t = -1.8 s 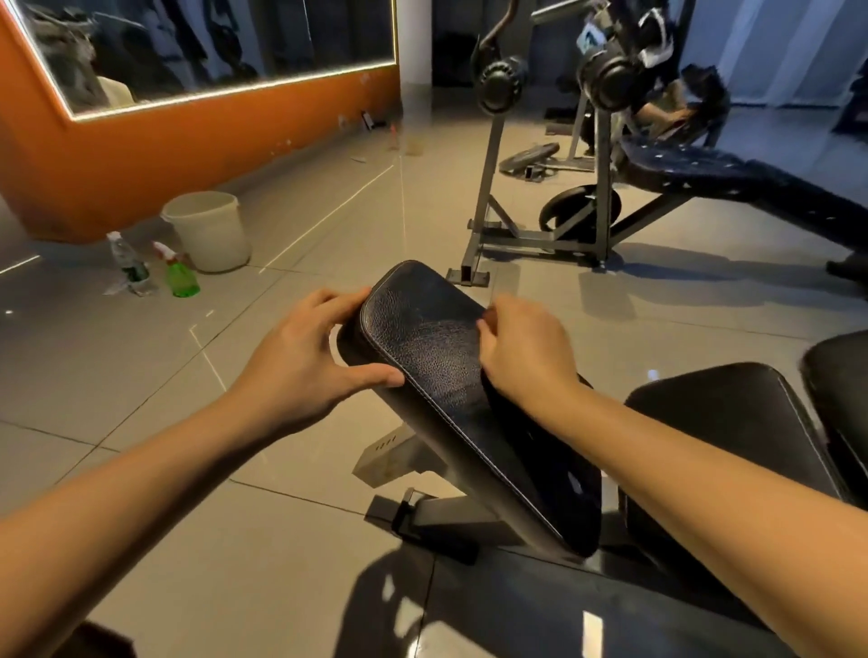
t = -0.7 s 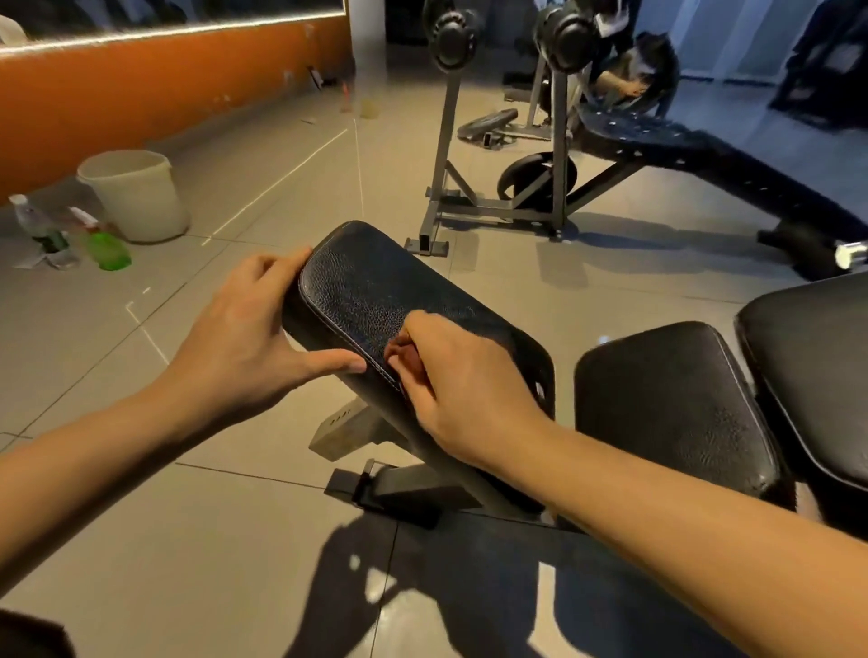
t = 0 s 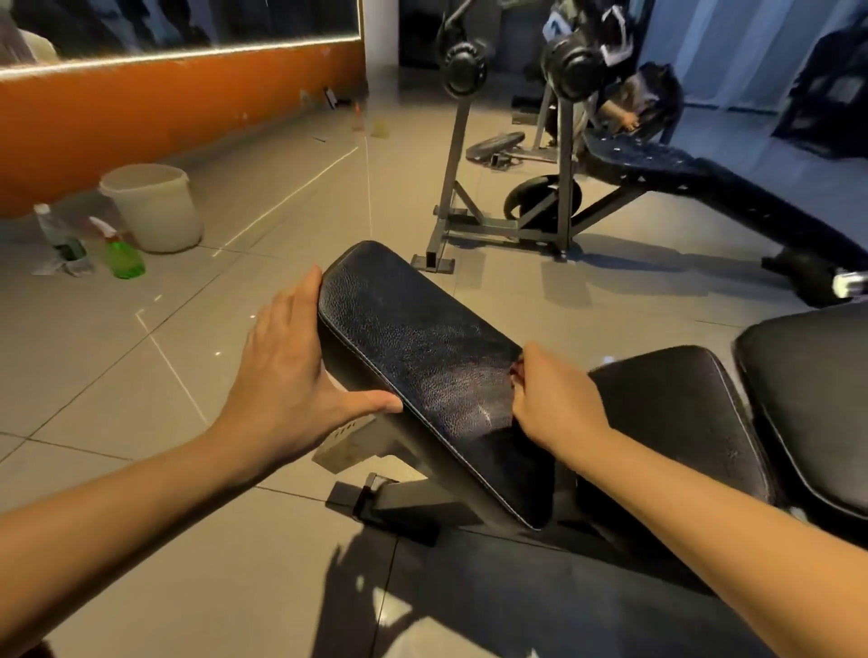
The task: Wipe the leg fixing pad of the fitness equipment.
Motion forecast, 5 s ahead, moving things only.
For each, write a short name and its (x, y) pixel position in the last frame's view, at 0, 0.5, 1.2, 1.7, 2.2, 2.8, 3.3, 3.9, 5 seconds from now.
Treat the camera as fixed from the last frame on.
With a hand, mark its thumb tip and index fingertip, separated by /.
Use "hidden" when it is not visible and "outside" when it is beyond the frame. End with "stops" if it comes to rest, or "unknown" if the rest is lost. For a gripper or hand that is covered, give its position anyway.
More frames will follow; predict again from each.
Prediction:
reddish-brown cleaning cloth: (518, 370) (476, 370) (522, 357) (494, 326) (441, 317) (484, 327) (477, 327) (456, 334) (434, 368)
right hand: (514, 372)/(524, 374) (468, 379)/(474, 375) (515, 363)/(520, 360) (487, 329)/(490, 337) (430, 324)/(433, 328) (473, 334)/(479, 341) (477, 333)/(476, 333) (449, 342)/(450, 338) (417, 377)/(420, 372)

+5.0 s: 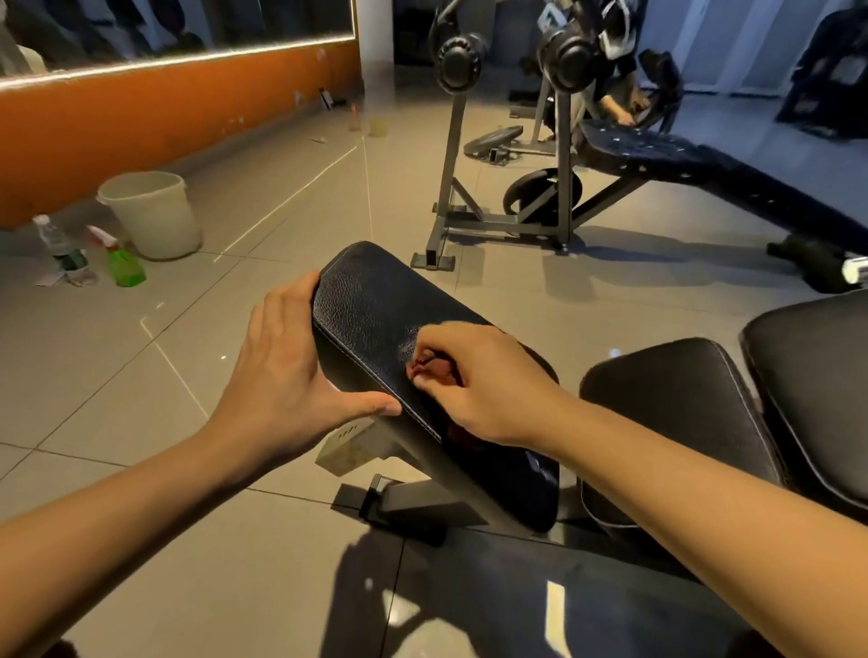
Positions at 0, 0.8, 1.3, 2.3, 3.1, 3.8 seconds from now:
reddish-brown cleaning cloth: (433, 369) (445, 390) (489, 345) (426, 323) (402, 351) (505, 356)
right hand: (415, 379)/(418, 374) (423, 378)/(430, 381) (485, 325)/(492, 303) (436, 344)/(425, 315) (425, 378)/(411, 341) (525, 369)/(514, 348)

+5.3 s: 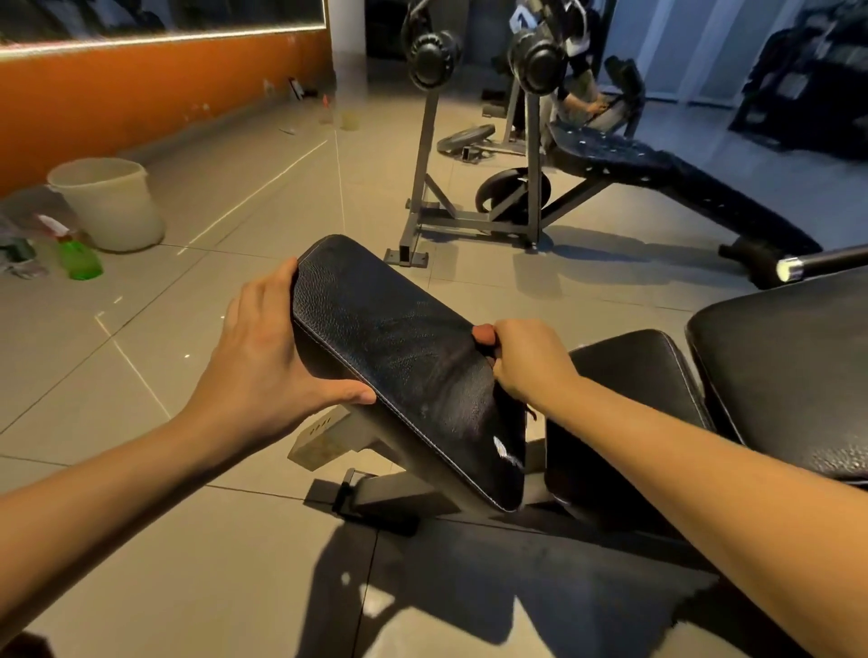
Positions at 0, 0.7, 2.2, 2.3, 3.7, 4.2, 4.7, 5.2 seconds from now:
reddish-brown cleaning cloth: (484, 336) (414, 335) (439, 316) (419, 315) (425, 312) (493, 439) (489, 446) (541, 400)
left hand: (379, 393)/(306, 256) (382, 390)/(309, 258) (377, 390)/(307, 256) (381, 391)/(306, 257) (382, 393)/(305, 259) (388, 446)/(408, 368) (426, 441)/(413, 380) (442, 425)/(436, 376)
right hand: (494, 351)/(476, 340) (431, 349)/(414, 332) (438, 309)/(426, 299) (416, 313)/(402, 304) (429, 308)/(421, 300) (496, 430)/(484, 425) (489, 435)/(471, 432) (535, 369)/(535, 389)

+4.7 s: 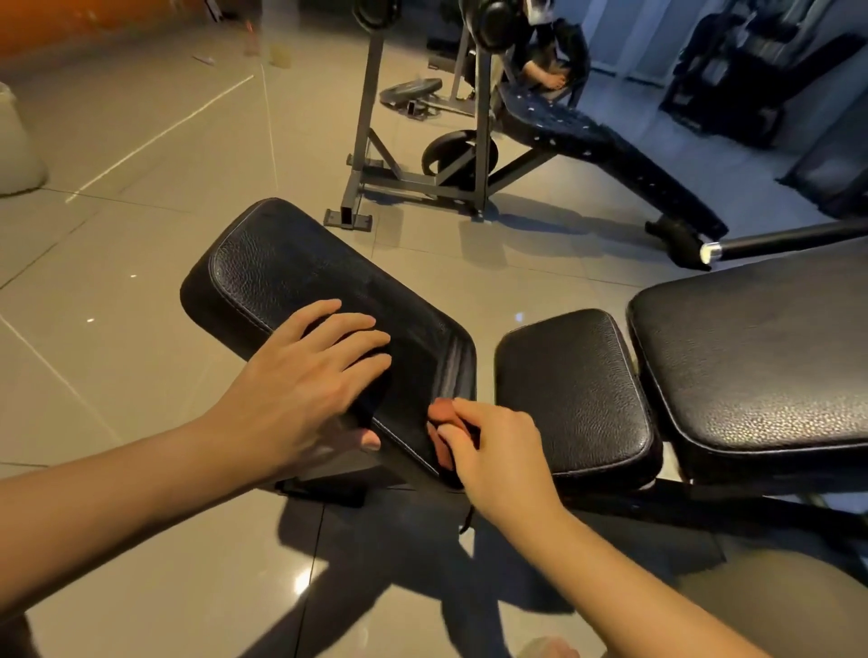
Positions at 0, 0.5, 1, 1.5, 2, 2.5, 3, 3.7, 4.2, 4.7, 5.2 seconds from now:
reddish-brown cleaning cloth: (443, 427) (494, 379) (474, 402) (493, 392) (452, 433) (448, 422) (455, 434) (467, 337) (464, 366) (463, 349) (465, 343)
left hand: (381, 428)/(365, 363) (399, 413)/(391, 360) (478, 383)/(456, 386) (459, 357)/(488, 355) (396, 433)/(383, 376) (387, 447)/(389, 370) (369, 415)/(387, 361) (388, 420)/(381, 366) (382, 428)/(365, 351) (366, 433)/(365, 351) (375, 436)/(369, 354)
right hand: (444, 417)/(426, 414) (490, 350)/(488, 369) (495, 360)/(497, 350) (488, 380)/(493, 368) (451, 430)/(446, 427) (450, 416)/(458, 417) (468, 431)/(467, 430) (478, 348)/(478, 345) (473, 373)/(473, 369) (471, 358)/(469, 354) (472, 344)/(475, 350)

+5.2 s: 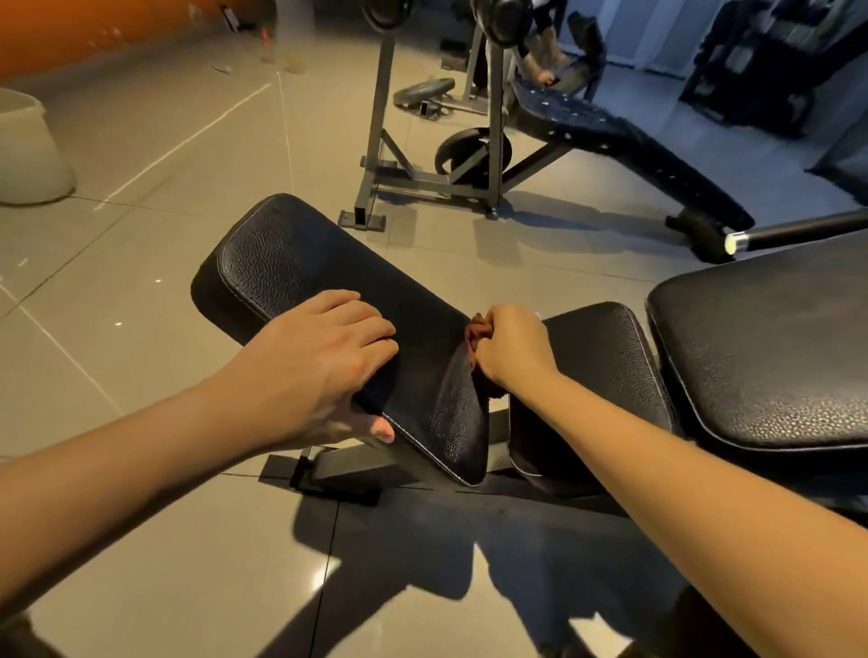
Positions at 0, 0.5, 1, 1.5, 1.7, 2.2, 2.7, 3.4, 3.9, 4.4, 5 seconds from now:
reddish-brown cleaning cloth: (477, 338) (461, 372) (423, 351) (459, 320) (427, 313) (409, 287) (443, 306) (471, 320) (444, 309) (432, 309) (460, 404)
left hand: (385, 431)/(379, 348) (390, 428)/(385, 349) (390, 425)/(379, 348) (383, 392)/(381, 343) (397, 408)/(379, 341) (406, 388)/(382, 342) (401, 414)/(384, 341) (398, 415)/(384, 342) (399, 407)/(383, 338) (383, 403)/(384, 341) (399, 411)/(385, 341)
right hand: (485, 339)/(487, 345) (452, 355)/(463, 365) (416, 322)/(416, 328) (457, 305)/(457, 319) (421, 291)/(424, 297) (405, 271)/(407, 275) (447, 271)/(440, 276) (472, 323)/(474, 327) (450, 315)/(452, 310) (439, 315)/(443, 305) (472, 419)/(473, 410)

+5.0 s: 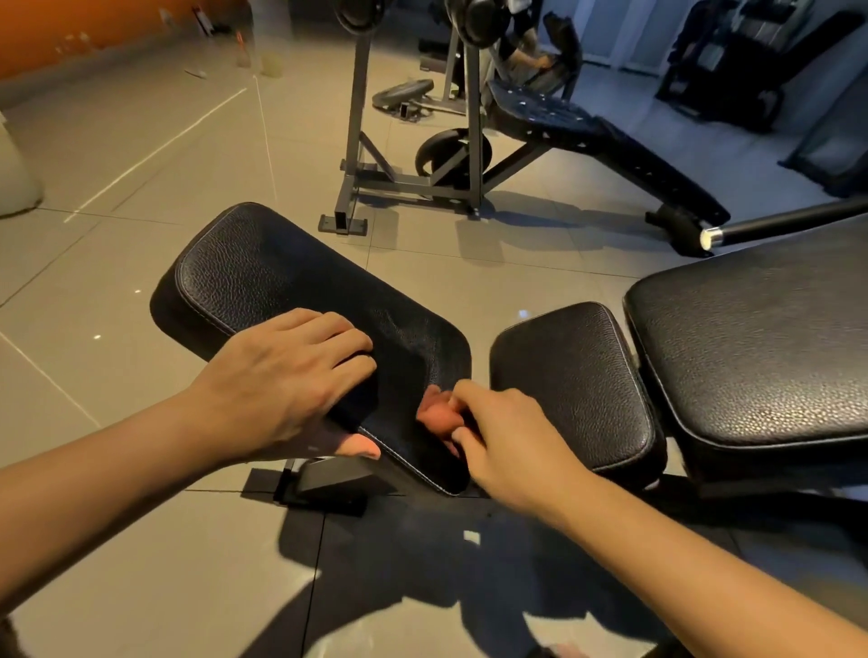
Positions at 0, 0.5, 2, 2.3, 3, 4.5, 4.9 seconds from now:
reddish-brown cleaning cloth: (439, 412) (461, 350) (450, 388) (446, 388) (452, 396) (400, 302) (415, 298)
left hand: (376, 423)/(360, 350) (374, 429)/(360, 355) (443, 380)/(421, 382) (438, 369)/(417, 369) (384, 355)/(362, 342) (281, 277)/(273, 260) (278, 277)/(275, 264)
right hand: (451, 427)/(453, 418) (476, 352)/(476, 347) (458, 395)/(459, 362) (469, 362)/(489, 338) (438, 422)/(439, 416) (393, 272)/(389, 299) (413, 288)/(411, 313)

